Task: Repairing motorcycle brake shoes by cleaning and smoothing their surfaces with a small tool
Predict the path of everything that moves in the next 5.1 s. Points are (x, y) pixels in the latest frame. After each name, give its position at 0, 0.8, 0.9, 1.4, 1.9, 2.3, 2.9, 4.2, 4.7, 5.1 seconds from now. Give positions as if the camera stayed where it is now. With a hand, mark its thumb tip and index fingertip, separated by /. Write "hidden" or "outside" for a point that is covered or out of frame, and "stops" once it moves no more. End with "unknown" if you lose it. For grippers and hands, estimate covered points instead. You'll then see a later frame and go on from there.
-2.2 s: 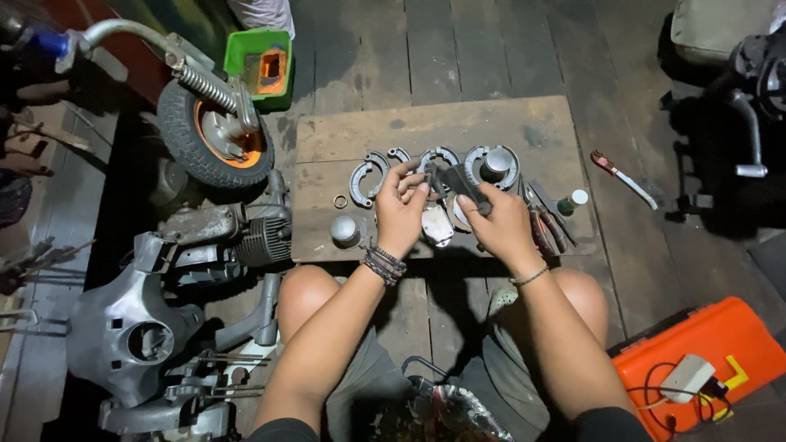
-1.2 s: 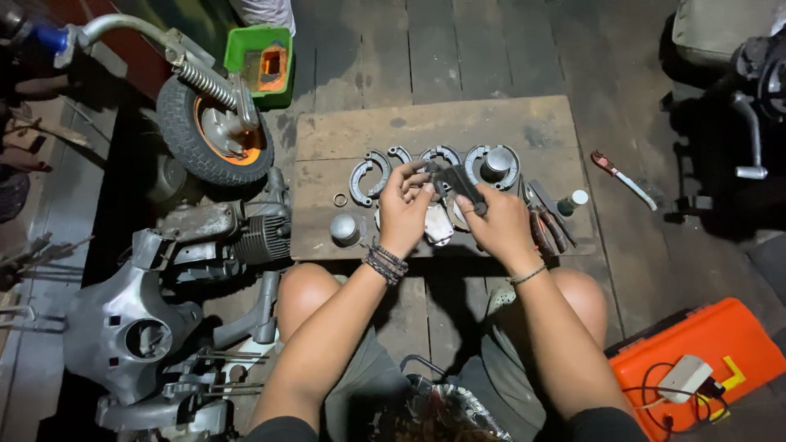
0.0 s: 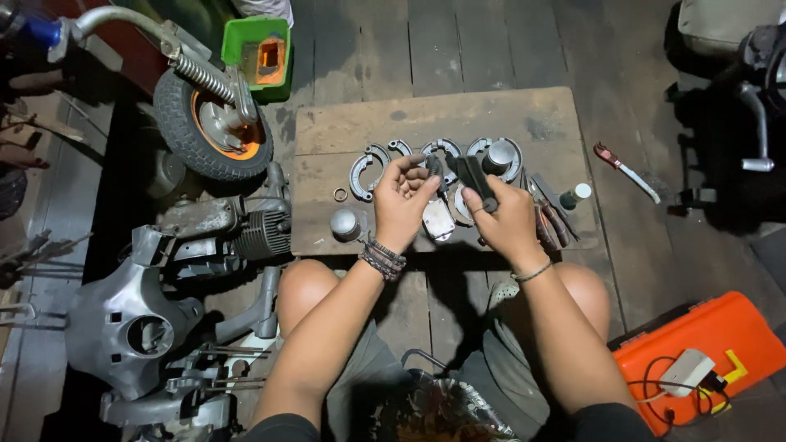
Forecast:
black cleaning brush: (473, 177) (471, 180) (466, 183) (463, 184) (464, 184) (465, 177) (490, 172) (473, 163) (470, 167) (467, 169)
small dark metal gear: (435, 169) (435, 171) (437, 170) (437, 171) (436, 171) (439, 171) (456, 164) (442, 160) stops
left hand: (436, 178)/(420, 158) (427, 173)/(424, 159) (427, 174)/(426, 161) (438, 180)/(431, 163) (433, 177)/(431, 162) (434, 173)/(429, 156) (450, 168)/(448, 153) (435, 164)/(437, 145) (435, 166)/(429, 148) (435, 166)/(432, 151)
right hand: (463, 190)/(485, 202) (464, 189)/(474, 199) (456, 192)/(472, 202) (458, 195)/(474, 206) (459, 195)/(474, 205) (462, 192)/(474, 201) (482, 180)/(489, 180) (467, 175)/(476, 170) (467, 179)/(478, 182) (465, 183)/(477, 184)

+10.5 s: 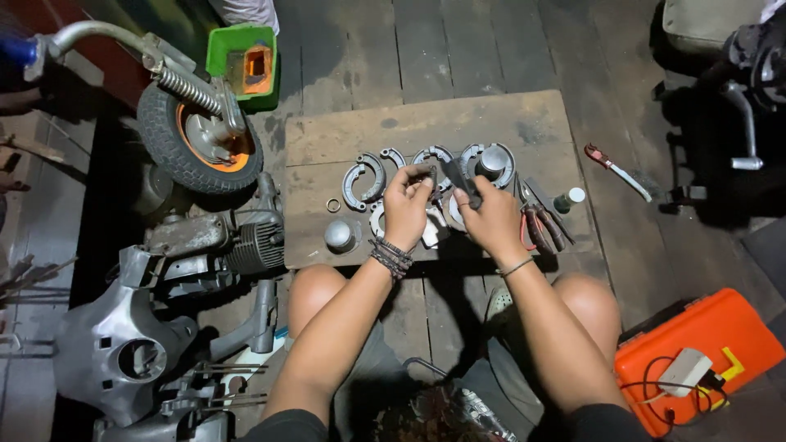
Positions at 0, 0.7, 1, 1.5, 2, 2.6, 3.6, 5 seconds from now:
black cleaning brush: (462, 179) (449, 190) (450, 183) (453, 190) (466, 182) (465, 200) (458, 189) (439, 197)
right hand: (458, 193)/(469, 195) (443, 201)/(457, 195) (448, 197)/(461, 199) (447, 203)/(453, 197) (458, 197)/(471, 185) (464, 213)/(468, 211) (457, 202)/(466, 209) (435, 215)/(450, 210)

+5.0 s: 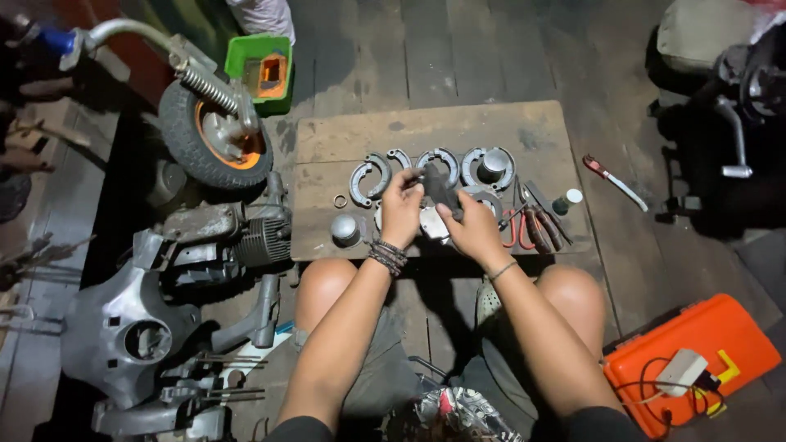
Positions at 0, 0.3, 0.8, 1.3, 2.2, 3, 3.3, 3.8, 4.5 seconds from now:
black cleaning brush: (441, 192) (438, 194) (442, 190) (449, 184) (446, 188) (456, 183) (456, 180) (449, 188) (453, 187)
right hand: (437, 208)/(451, 204) (436, 213)/(449, 214) (440, 201)/(453, 201) (451, 200)/(462, 202) (449, 199)/(458, 200) (456, 196)/(466, 200) (459, 194)/(468, 198) (450, 200)/(462, 204) (453, 198)/(464, 203)

